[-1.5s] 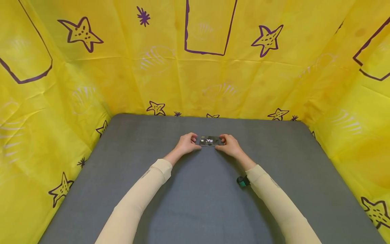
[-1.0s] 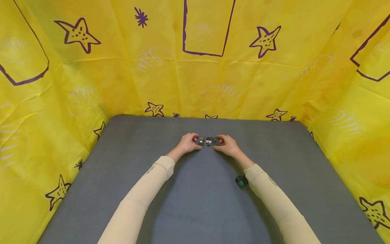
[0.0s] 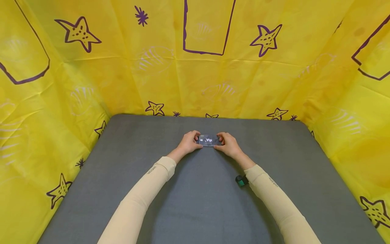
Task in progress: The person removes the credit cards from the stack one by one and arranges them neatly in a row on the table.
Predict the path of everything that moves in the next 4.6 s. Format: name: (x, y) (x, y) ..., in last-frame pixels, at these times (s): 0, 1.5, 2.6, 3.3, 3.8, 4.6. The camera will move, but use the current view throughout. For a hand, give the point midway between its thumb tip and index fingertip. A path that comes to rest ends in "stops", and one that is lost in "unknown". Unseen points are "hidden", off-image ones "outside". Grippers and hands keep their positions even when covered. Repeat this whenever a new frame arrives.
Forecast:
black VIP card: (208, 140) (202, 143) (177, 155) (159, 160) (150, 160) (149, 159)
left hand: (199, 141) (192, 144) (167, 156) (148, 161) (139, 160) (138, 160)
right hand: (214, 142) (208, 145) (183, 158) (165, 162) (156, 161) (154, 161)

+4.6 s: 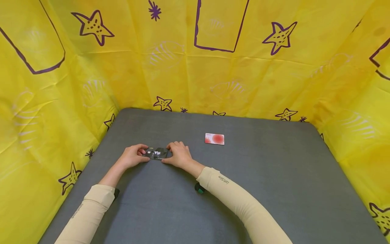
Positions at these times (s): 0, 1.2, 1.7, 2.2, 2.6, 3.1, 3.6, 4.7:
left hand: (145, 154) (145, 154) (148, 153) (162, 151) (169, 153) (178, 155) (191, 156) (206, 161)
right hand: (161, 156) (162, 156) (162, 155) (170, 154) (178, 155) (189, 156) (201, 157) (220, 160)

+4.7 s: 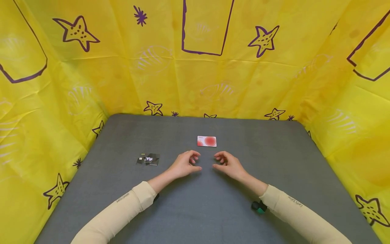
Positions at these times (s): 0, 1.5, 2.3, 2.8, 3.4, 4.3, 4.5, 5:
left hand: (198, 164) (196, 144) stops
right hand: (212, 162) (215, 144) (212, 142) stops

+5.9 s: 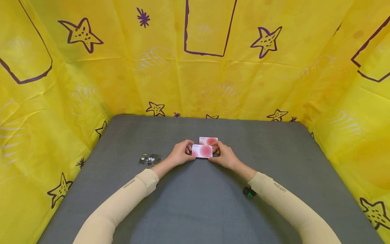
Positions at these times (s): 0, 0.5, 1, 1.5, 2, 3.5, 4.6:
red and white card: (202, 151) (197, 156) (190, 160) (182, 162) (176, 162) (172, 161) (169, 160)
left hand: (192, 152) (187, 157) (179, 161) (172, 164) (165, 164) (160, 162) (176, 159)
right hand: (208, 154) (203, 159) (197, 163) (189, 165) (182, 165) (178, 164) (190, 158)

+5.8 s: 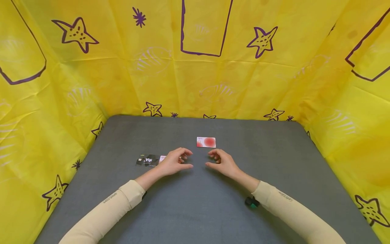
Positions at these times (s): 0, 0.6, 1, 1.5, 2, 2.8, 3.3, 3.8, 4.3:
left hand: (190, 161) (195, 164) (195, 161) (196, 155) (196, 151) (196, 145) stops
right hand: (206, 161) (211, 162) (213, 160) (214, 156) (214, 152) (213, 146) stops

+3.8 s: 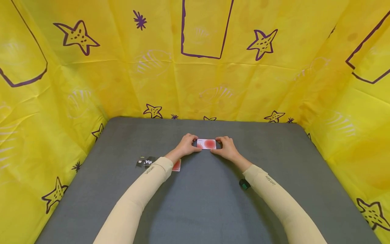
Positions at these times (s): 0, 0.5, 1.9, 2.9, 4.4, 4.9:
red and white card: (207, 144) (206, 144) (206, 144) (204, 147) (199, 160) (196, 163)
left hand: (198, 145) (198, 145) (198, 144) (195, 148) (188, 162) (186, 165)
right hand: (211, 146) (212, 146) (212, 145) (211, 149) (205, 163) (203, 166)

